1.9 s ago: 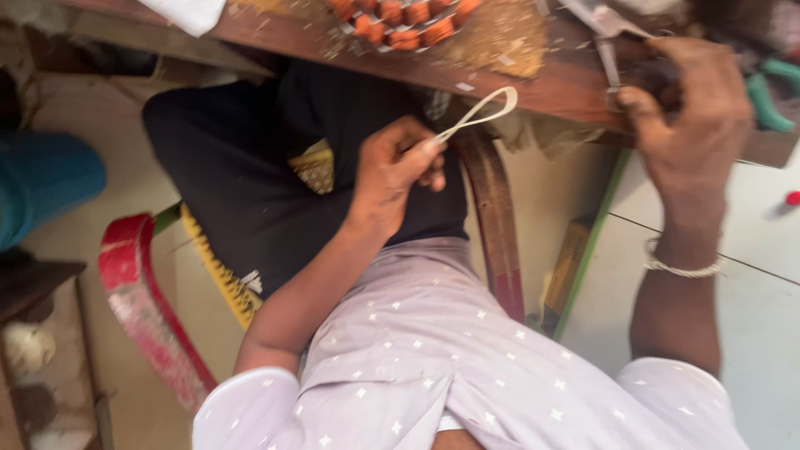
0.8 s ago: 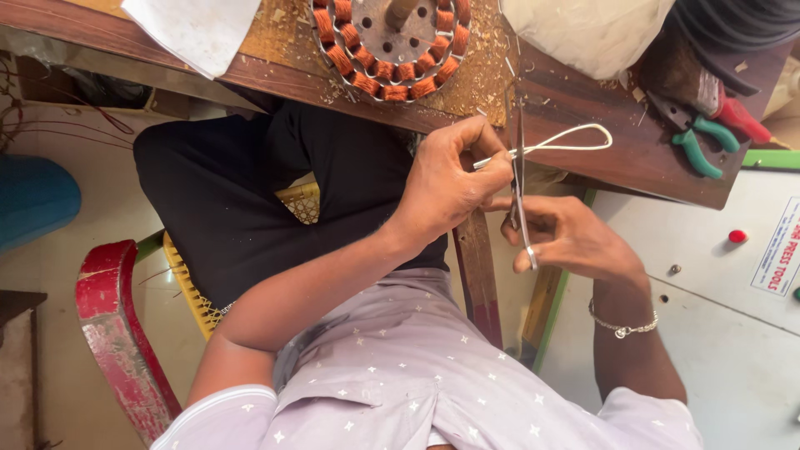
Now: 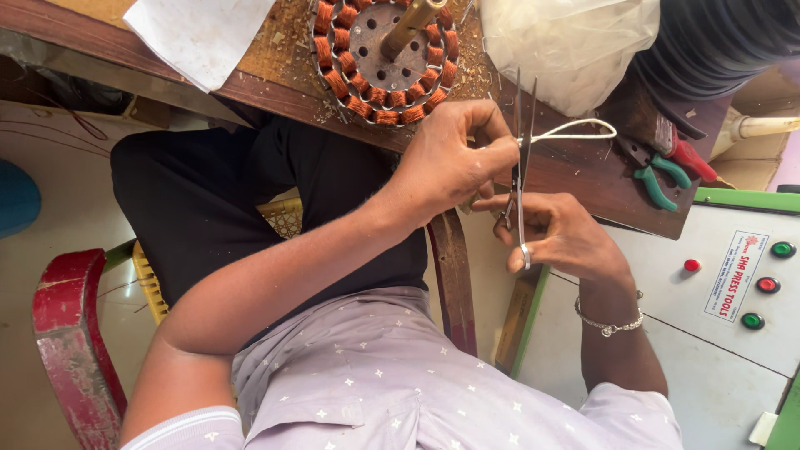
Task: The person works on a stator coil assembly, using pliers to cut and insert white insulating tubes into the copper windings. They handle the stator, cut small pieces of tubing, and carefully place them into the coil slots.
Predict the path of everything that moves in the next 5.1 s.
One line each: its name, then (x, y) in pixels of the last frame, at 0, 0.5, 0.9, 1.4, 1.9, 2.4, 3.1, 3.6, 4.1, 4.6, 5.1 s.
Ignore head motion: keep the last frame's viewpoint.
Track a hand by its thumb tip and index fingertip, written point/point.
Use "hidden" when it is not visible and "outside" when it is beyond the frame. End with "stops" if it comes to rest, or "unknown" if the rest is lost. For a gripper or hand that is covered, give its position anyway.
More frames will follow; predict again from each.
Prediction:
steel scissors: (521, 169) (544, 141) (556, 123) (582, 134) stops
long looped white tubing: (569, 131) (525, 112) (491, 96) stops
bunch of short white tube pieces: hidden (454, 158) (343, 122) (340, 138) (279, 125) outside outside outside outside outside outside
left hand: (515, 148)/(502, 157) (442, 161)/(448, 158) (339, 125)/(329, 121) (340, 143)/(333, 138) (279, 133)/(295, 130) outside outside outside outside outside outside
right hand: (502, 270)/(484, 209) (549, 204)/(568, 167) (605, 155)/(595, 135) (539, 46)/(536, 47) outside outside outside outside outside outside outside

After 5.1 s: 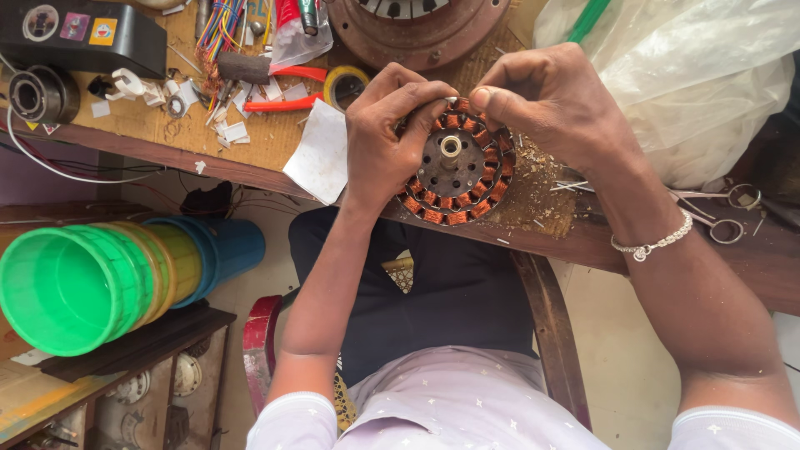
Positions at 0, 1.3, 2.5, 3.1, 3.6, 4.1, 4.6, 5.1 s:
bunch of short white tube pieces: (451, 99) (449, 98) (448, 95) (446, 89) (444, 84) (434, 93) (413, 105) (417, 94)
left hand: (445, 104)/(452, 89) (441, 103)/(446, 90) (440, 100)/(442, 83) (441, 92)/(439, 81) (441, 89)/(435, 77) (445, 89)/(431, 46) (451, 96)/(375, 43) (451, 96)/(381, 55)
right hand: (477, 98)/(477, 105) (460, 102)/(469, 82) (470, 99)/(476, 90) (476, 86)/(478, 79) (474, 83)/(467, 75) (464, 82)/(470, 78) (464, 73)/(468, 68) (471, 86)/(461, 61)

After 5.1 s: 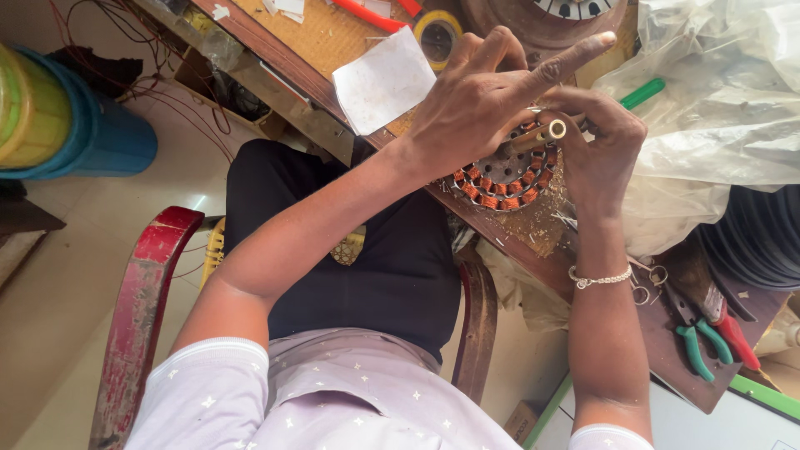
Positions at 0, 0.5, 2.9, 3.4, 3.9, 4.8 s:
copper-wound stator with shaft: (504, 156) (504, 156) (504, 156) (504, 156) (500, 139) (502, 140)
left hand: (555, 113)/(594, 40) (528, 95)/(550, 13) unknown
right hand: (547, 114)/(555, 89) (566, 90)/(567, 93) (554, 151)/(560, 138) (564, 124)/(560, 114) (528, 173)/(533, 146) (620, 107)/(605, 120)

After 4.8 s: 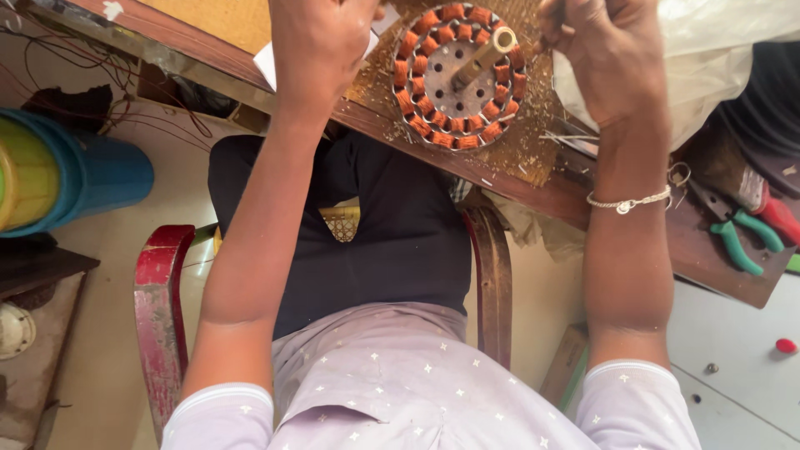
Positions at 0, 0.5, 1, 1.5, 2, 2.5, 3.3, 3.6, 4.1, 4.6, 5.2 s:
copper-wound stator with shaft: (459, 75) (459, 75) (459, 75) (459, 75) (459, 75) (451, 64) (455, 64) (455, 64) (455, 64) (448, 69) (440, 66)
bunch of short white tube pieces: hidden (420, 62) (504, 199) (532, 110) (520, 90) (520, 90) hidden hidden hidden hidden hidden
short white tube piece: hidden hidden hidden hidden (539, 82) (556, 73) (525, 65) (522, 66) (515, 69) (498, 73) (477, 85)
left hand: outside/(367, 6) (386, 78)/(384, 71) (486, 209)/(492, 191) (451, 142)/(446, 124) (432, 98)/(426, 79) (474, 102)/(470, 87) (496, 99)/(495, 85) (494, 102)/(492, 88) (493, 98)/(491, 83) (472, 113)/(466, 90) (455, 110)/(446, 94)
right hand: outside/(567, 11) (617, 108)/(591, 111) (515, 204)/(516, 185) (540, 90)/(551, 86) (531, 61)/(555, 58) (556, 66)/(574, 46) (542, 59)/(562, 45) (540, 58)/(558, 47) (531, 59)/(554, 42) (508, 60)/(533, 39) (480, 72)/(524, 40)

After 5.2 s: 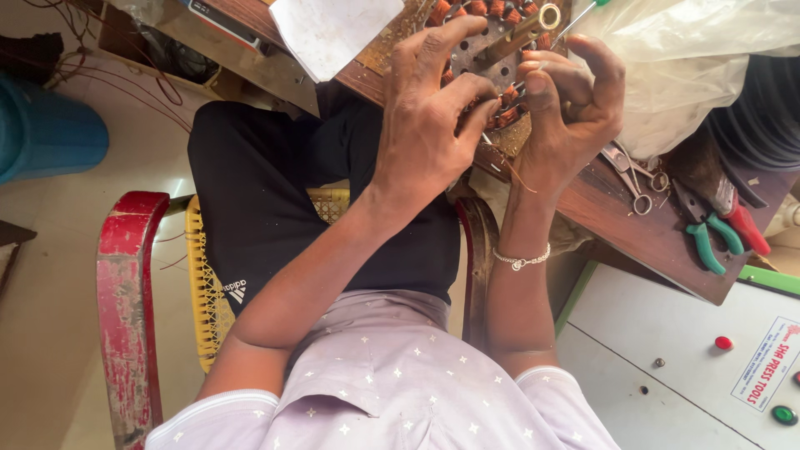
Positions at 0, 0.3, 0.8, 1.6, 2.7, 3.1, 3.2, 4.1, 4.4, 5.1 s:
copper-wound stator with shaft: (485, 60) (489, 61) (490, 62) (492, 75) (491, 69) (488, 73) (490, 73) (488, 77) (500, 78) (514, 83)
short white tube piece: (520, 85) hidden hidden hidden hidden hidden (508, 103) hidden hidden (527, 104)
left hand: (496, 107)/(491, 89) (494, 105)/(491, 84) (511, 105)/(510, 68) (526, 97)/(526, 86) (475, 134)/(490, 93) (478, 129)/(490, 107) (477, 132)/(487, 106) (469, 123)/(478, 64) (490, 61)/(508, 21) (497, 72)/(481, 56)
right hand: (528, 72)/(573, 46) (510, 77)/(564, 45) (500, 90)/(587, 40) (502, 95)/(518, 80) (499, 100)/(511, 96) (501, 97)/(511, 94) (497, 97)/(509, 94) (539, 102)/(538, 86) (578, 93)/(558, 78) (578, 95)/(556, 84)

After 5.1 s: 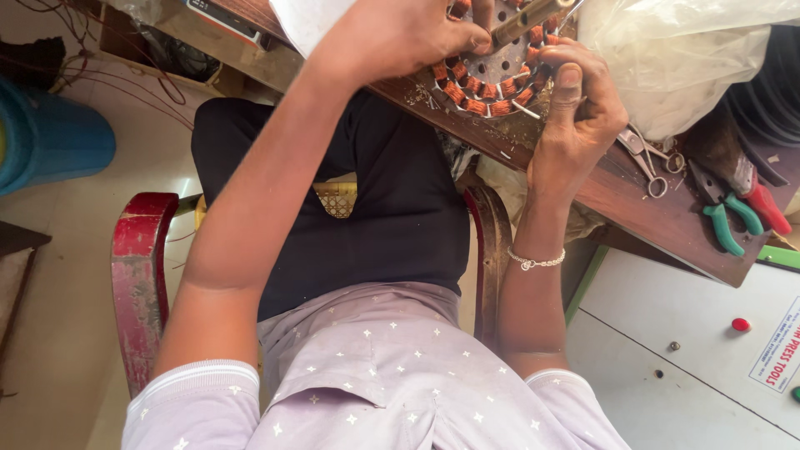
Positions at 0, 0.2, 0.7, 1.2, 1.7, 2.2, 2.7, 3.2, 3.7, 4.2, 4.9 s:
copper-wound stator with shaft: (496, 53) (492, 52) (499, 53) (499, 45) (485, 24) stops
short white tube piece: hidden hidden hidden hidden hidden hidden (585, 65) (572, 56) (557, 57) (555, 61) (550, 70)
left hand: (485, 46)/(469, 31) (485, 44)/(466, 31) (511, 71)/(492, 58) outside/(387, 6) (431, 72)/(421, 69) (443, 87)/(441, 79) (510, 89)/(506, 74) (522, 79)/(517, 59) (520, 85)/(513, 77) (523, 84)/(514, 78) (510, 99)/(508, 69)
right hand: (567, 64)/(545, 55) (567, 68)/(544, 60) (597, 59)/(568, 58) (560, 48)/(558, 46) (629, 54)/(625, 54) (559, 57)/(566, 48) (592, 72)/(622, 44) (578, 64)/(601, 36) (573, 63)/(588, 35) (573, 61)/(585, 40) (554, 72)/(630, 25)

